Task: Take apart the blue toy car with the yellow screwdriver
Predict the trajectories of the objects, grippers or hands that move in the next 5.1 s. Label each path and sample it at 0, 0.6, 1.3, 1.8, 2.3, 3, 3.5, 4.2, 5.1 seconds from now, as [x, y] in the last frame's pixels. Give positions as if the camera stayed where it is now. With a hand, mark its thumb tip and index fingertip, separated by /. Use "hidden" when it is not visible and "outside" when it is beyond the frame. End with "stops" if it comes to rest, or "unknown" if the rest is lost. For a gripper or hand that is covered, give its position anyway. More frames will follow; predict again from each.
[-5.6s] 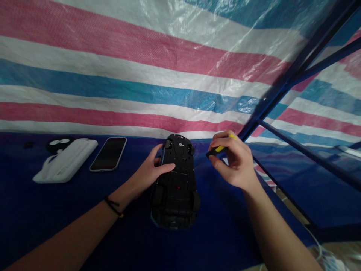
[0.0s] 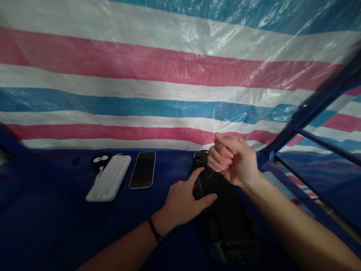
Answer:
yellow and black screwdriver: [212, 172] [214, 166] [211, 159] [214, 164] [214, 165] [212, 163] [214, 165] [216, 164] [219, 160]
right hand: [216, 132]/[234, 157] [200, 146]/[212, 165] [212, 170]/[205, 170] [210, 169]/[201, 169] [210, 169]/[203, 169] [212, 170]/[203, 166] [214, 171]/[202, 168] [206, 167]/[201, 166] [211, 164]/[210, 164]

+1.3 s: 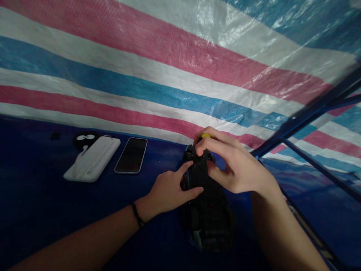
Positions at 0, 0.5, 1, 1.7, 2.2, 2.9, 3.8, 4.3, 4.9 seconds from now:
yellow and black screwdriver: [204, 151] [207, 156] [207, 157] [206, 155] [207, 157] [209, 156] [213, 153] stops
right hand: [203, 162]/[197, 160] [202, 161]/[194, 159] [202, 161]/[195, 158] [203, 162]/[196, 156] [205, 163]/[195, 158] [199, 158]/[194, 156] [204, 156]/[203, 155] stops

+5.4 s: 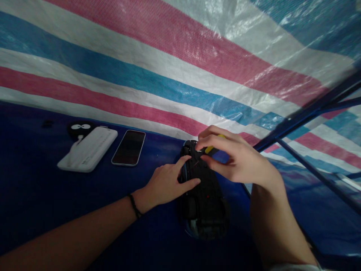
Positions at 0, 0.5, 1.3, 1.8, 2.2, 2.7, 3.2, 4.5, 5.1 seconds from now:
yellow and black screwdriver: [209, 149] [206, 147] [205, 145] [208, 148] [216, 146] [233, 136] [238, 161] [238, 165] [238, 164]
left hand: [198, 179]/[190, 158] [198, 179]/[190, 159] [197, 179]/[190, 159] [197, 179]/[190, 159] [196, 178]/[190, 158] [187, 164]/[183, 173] [154, 155]/[150, 160] [154, 156]/[151, 157] [151, 158]/[149, 159]
right hand: [204, 155]/[195, 153] [199, 153]/[194, 148] [199, 153]/[194, 148] [207, 153]/[203, 154] [212, 151]/[209, 150] [226, 142]/[229, 137] [237, 156]/[241, 155] [238, 160]/[243, 157] [239, 161]/[246, 157]

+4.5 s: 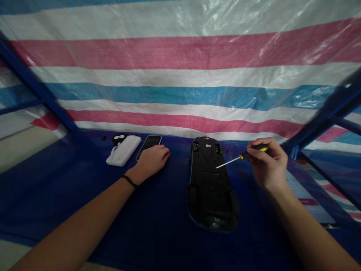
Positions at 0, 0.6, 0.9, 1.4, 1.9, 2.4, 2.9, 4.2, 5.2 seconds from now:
yellow and black screwdriver: [247, 154] [248, 154] [248, 155] [250, 154] [250, 155] [250, 155] [249, 155] [250, 156] [268, 163]
left hand: [167, 154]/[166, 156] [165, 156]/[164, 158] [169, 157]/[168, 159] [169, 156]/[169, 157] [171, 155]/[170, 157] [170, 149]/[168, 150] [167, 146]/[169, 148] [166, 149]/[167, 151] [190, 166]/[189, 169]
right hand: [246, 148]/[254, 145] [248, 150]/[257, 145] [247, 150]/[256, 145] [250, 150]/[259, 144] [251, 150]/[259, 145] [249, 151]/[257, 146] [249, 151]/[257, 147] [249, 151]/[257, 146] [262, 138]/[269, 149]

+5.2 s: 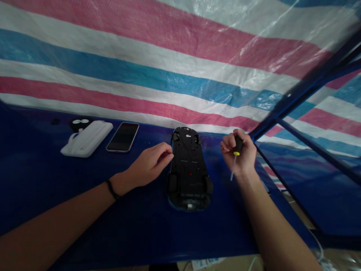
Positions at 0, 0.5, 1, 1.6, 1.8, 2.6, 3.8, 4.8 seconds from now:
yellow and black screwdriver: [237, 151] [219, 157] [216, 158] [215, 156] [216, 157] [219, 151] [239, 138] [227, 156]
black toy car chassis: [188, 167] [188, 167] [189, 167] [189, 163] [189, 162] [198, 156] [224, 147] [208, 157]
blue toy car body shell: hidden hidden hidden hidden hidden [174, 160] [182, 165] [174, 157]
left hand: [171, 155]/[170, 158] [172, 155]/[173, 141] [174, 156]/[176, 134] [171, 158]/[172, 130] [170, 159]/[172, 129] [170, 154]/[170, 130] [166, 152]/[169, 139] [164, 146]/[162, 135]
right hand: [235, 130]/[238, 140] [206, 147]/[205, 140] [202, 150]/[198, 140] [203, 145]/[200, 132] [202, 146]/[200, 130] [210, 144]/[211, 123] [233, 137]/[234, 125] [214, 149]/[211, 137]

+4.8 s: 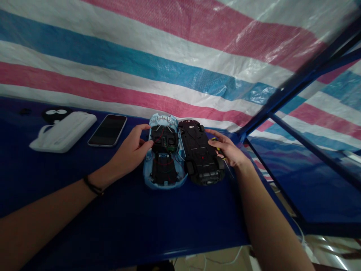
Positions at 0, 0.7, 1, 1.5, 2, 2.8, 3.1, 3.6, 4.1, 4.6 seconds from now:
yellow and black screwdriver: [219, 151] [239, 140] [224, 113] [204, 139] [185, 162] [178, 168] [192, 159] [195, 161] [198, 153] [203, 150]
black toy car chassis: [200, 151] [191, 147] stops
left hand: [153, 140]/[152, 128] [154, 142]/[153, 131] [154, 142]/[154, 131] [153, 145]/[155, 132] [156, 152]/[159, 133] [154, 154]/[159, 131] stops
right hand: [206, 143]/[203, 131] [232, 119]/[238, 126] [235, 88]/[241, 96] [158, 102]/[191, 144] [208, 129]/[220, 160] [200, 144]/[211, 168] [214, 151]/[202, 155] [207, 160]/[200, 159] [208, 138]/[200, 142] [214, 134]/[196, 140]

